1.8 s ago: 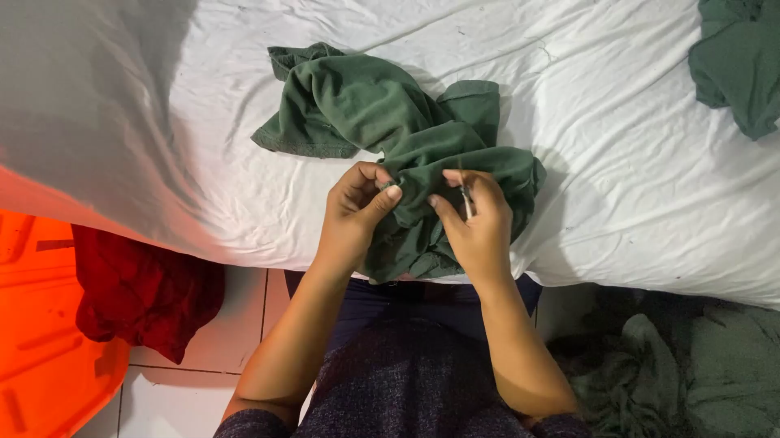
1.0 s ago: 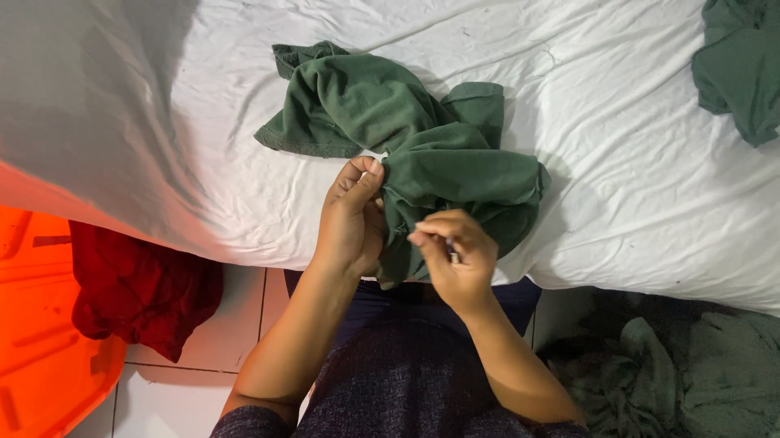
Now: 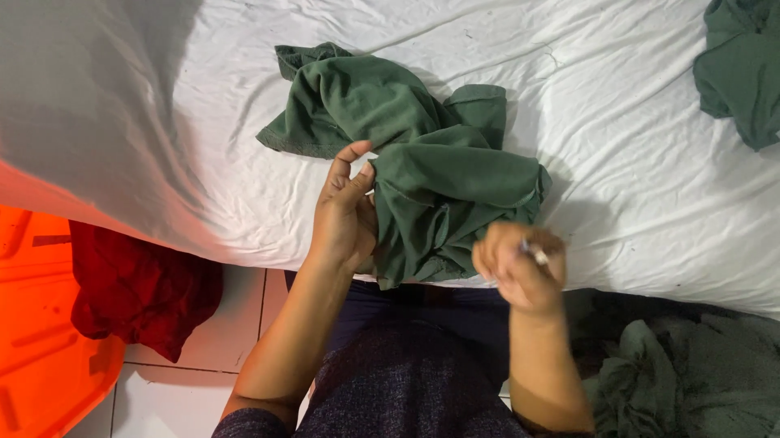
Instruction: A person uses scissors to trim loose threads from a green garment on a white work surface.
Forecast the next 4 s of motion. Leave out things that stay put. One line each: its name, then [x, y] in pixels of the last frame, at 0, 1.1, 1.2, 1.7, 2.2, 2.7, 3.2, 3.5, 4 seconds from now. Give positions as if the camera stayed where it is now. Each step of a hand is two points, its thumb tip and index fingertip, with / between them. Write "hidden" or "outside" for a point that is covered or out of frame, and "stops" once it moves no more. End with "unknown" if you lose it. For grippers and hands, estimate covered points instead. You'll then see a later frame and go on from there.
thread snips: [536, 253] [498, 196] [522, 195] [466, 208] [458, 221] [480, 228] [430, 249] [428, 236] [423, 230]
left hand: [366, 168]/[364, 148] [410, 199]/[406, 148] [405, 198]/[420, 169] [424, 204]/[423, 180] [414, 201]/[416, 203] [411, 208]/[416, 214] [410, 211]/[417, 217] [414, 215]/[419, 222] [409, 215]/[418, 226]
right hand: [504, 254]/[506, 276] [462, 180]/[464, 183] [488, 178]/[480, 184] [434, 199]/[437, 196] [431, 203]/[438, 209] [460, 234]/[449, 228] [438, 255]/[410, 276] [432, 233]/[404, 260] [429, 235]/[412, 263]

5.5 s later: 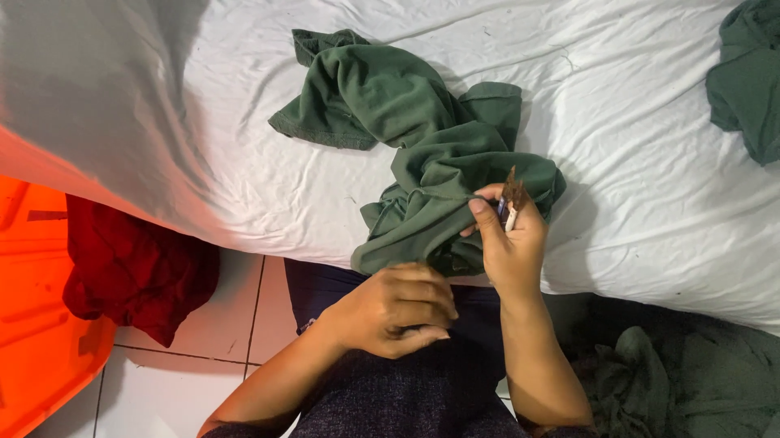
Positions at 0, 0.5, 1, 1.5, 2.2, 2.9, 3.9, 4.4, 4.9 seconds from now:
thread snips: [508, 204] [522, 206] [525, 201] [505, 197] [573, 191] [538, 205] [463, 251] [467, 241] [587, 230]
left hand: [451, 337]/[447, 328] [429, 202]/[428, 177] [417, 187]/[417, 189] [442, 191]/[441, 183] [375, 157]/[388, 152] [395, 202]/[405, 211] [420, 202]/[419, 149] [413, 228]/[425, 159] [378, 198]/[353, 160]
right hand: [475, 199]/[476, 200] [489, 204]/[485, 199] [497, 200]/[491, 197] [467, 193]/[474, 189] [540, 180]/[534, 176] [522, 186]/[525, 181] [427, 247]/[441, 226] [431, 234]/[440, 217] [553, 210]/[565, 211]

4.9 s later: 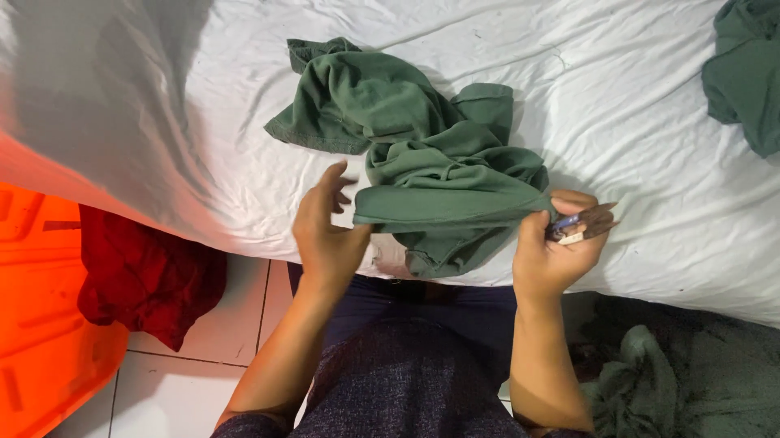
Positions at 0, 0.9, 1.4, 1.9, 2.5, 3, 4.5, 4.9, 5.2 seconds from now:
thread snips: [578, 226] [552, 195] [531, 191] [525, 199] [502, 208] [490, 215] [515, 224] [504, 253] [531, 275]
left hand: [370, 199]/[343, 163] [351, 165]/[372, 180] [351, 170]/[376, 189] [357, 165]/[368, 159] [425, 220]/[425, 209] [441, 225]/[441, 235] [385, 200]/[392, 209] [438, 240]/[426, 228] [431, 257]/[413, 268]
right hand: [544, 207]/[556, 208] [523, 194]/[518, 195] [517, 193]/[511, 224] [509, 203]/[502, 219] [479, 212]/[462, 211] [468, 219]/[457, 216] [475, 225]/[484, 219] [483, 225]/[472, 223] [519, 238]/[520, 253]

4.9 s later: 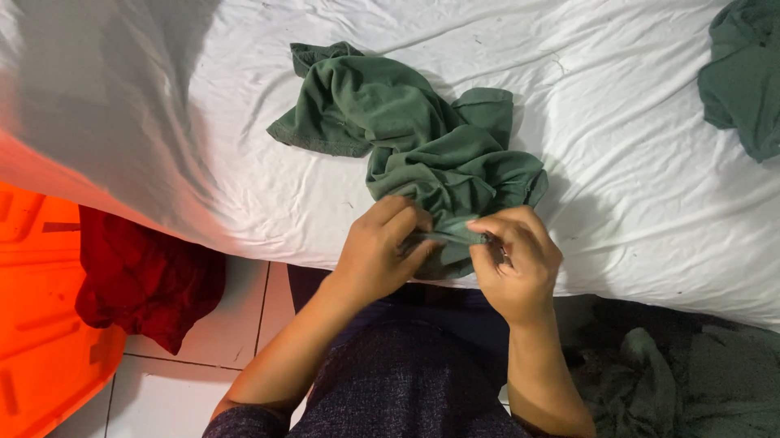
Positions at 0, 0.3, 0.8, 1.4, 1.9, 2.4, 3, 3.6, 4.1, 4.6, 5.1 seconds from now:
green shirt: [420, 151] [418, 150] [424, 164] [420, 155] [415, 148] [489, 167] [465, 171] [490, 165] [484, 168] [453, 53] [438, 125]
thread snips: [502, 253] [529, 275] [614, 269] [547, 173] [486, 55] [632, 159] [619, 171] [606, 184] [530, 107] [715, 12] [631, 180]
left hand: [437, 241]/[425, 228] [430, 258]/[413, 268] [419, 207]/[420, 169] [374, 220]/[374, 212] [335, 227]/[330, 224] [350, 191]/[333, 182] [297, 165]/[311, 163] [340, 190]/[346, 177] [354, 230]/[354, 186] [251, 17]/outside [248, 174]/[261, 159]
right hand: [482, 226]/[470, 224] [518, 239]/[518, 253] [573, 250]/[584, 251] [504, 167]/[521, 144] [471, 53]/[465, 46] [612, 154]/[628, 144] [466, 102]/[471, 88] [583, 165]/[591, 167] [507, 115]/[519, 111] outside [591, 175]/[599, 180]

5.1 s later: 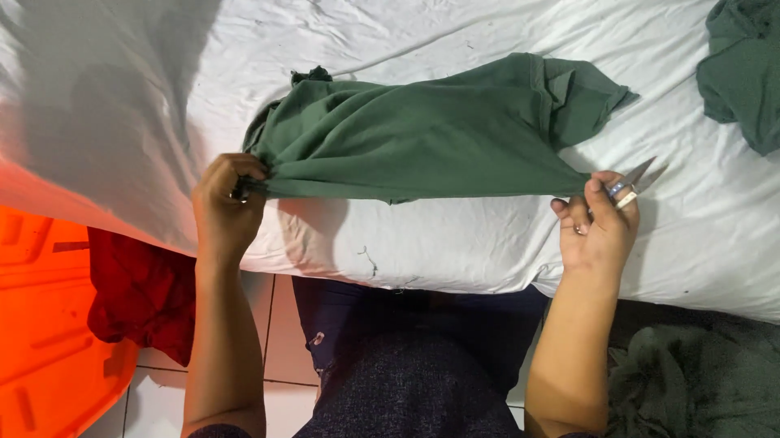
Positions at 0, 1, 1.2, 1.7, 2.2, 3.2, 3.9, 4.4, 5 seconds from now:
green shirt: [433, 136] [424, 139] [420, 139] [417, 127] [412, 137] [406, 155] [403, 157] [396, 154] [395, 156]
thread snips: [631, 185] [620, 218] [636, 221] [634, 186] [534, 243] [492, 224] [532, 229] [520, 254] [515, 242]
left hand: [247, 193]/[259, 177] [234, 160]/[208, 155] [248, 170]/[220, 141] [222, 136]/[210, 155] [338, 216]/[348, 223] [351, 204]/[374, 194] [383, 233]/[369, 187] [376, 234]/[365, 182] [359, 236]/[359, 182]
right hand: [590, 181]/[598, 185] [567, 212]/[579, 195] [592, 213]/[591, 202] [597, 183]/[604, 169] [504, 225]/[511, 224] [459, 213]/[477, 217] [508, 222]/[506, 222] [499, 241]/[502, 234] [487, 237]/[489, 241]

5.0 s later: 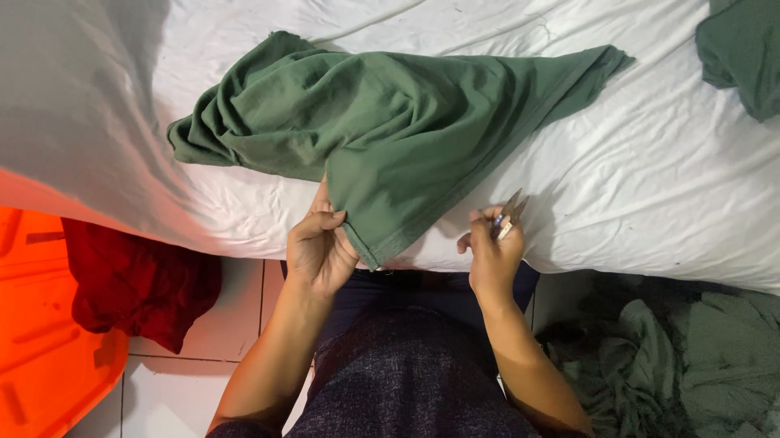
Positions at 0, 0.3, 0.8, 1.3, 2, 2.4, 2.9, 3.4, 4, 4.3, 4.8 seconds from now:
green shirt: [378, 131] [374, 135] [370, 122] [365, 122] [371, 135] [366, 137] [368, 130] [363, 129] stops
thread snips: [506, 219] [468, 194] [509, 181] [482, 193] [462, 224] [526, 189] [575, 167] [561, 149] [572, 148] [572, 148] [560, 158]
left hand: [343, 218]/[342, 161] [328, 222]/[326, 167] [320, 206]/[272, 132] [426, 210]/[425, 150] [381, 233]/[380, 215] [288, 216]/[277, 210] [216, 148]/[206, 163] [294, 156]/[295, 169] [387, 200]/[385, 205] [400, 215]/[390, 206] [395, 192]/[387, 195]
right hand: [477, 214]/[479, 218] [465, 189]/[460, 184] [479, 181]/[477, 180] [455, 197]/[458, 193] [437, 229]/[445, 220] [515, 185]/[516, 175] [543, 169]/[557, 168] [529, 153]/[542, 150] [539, 160]/[541, 147] [535, 161]/[541, 146] [522, 164]/[533, 151]

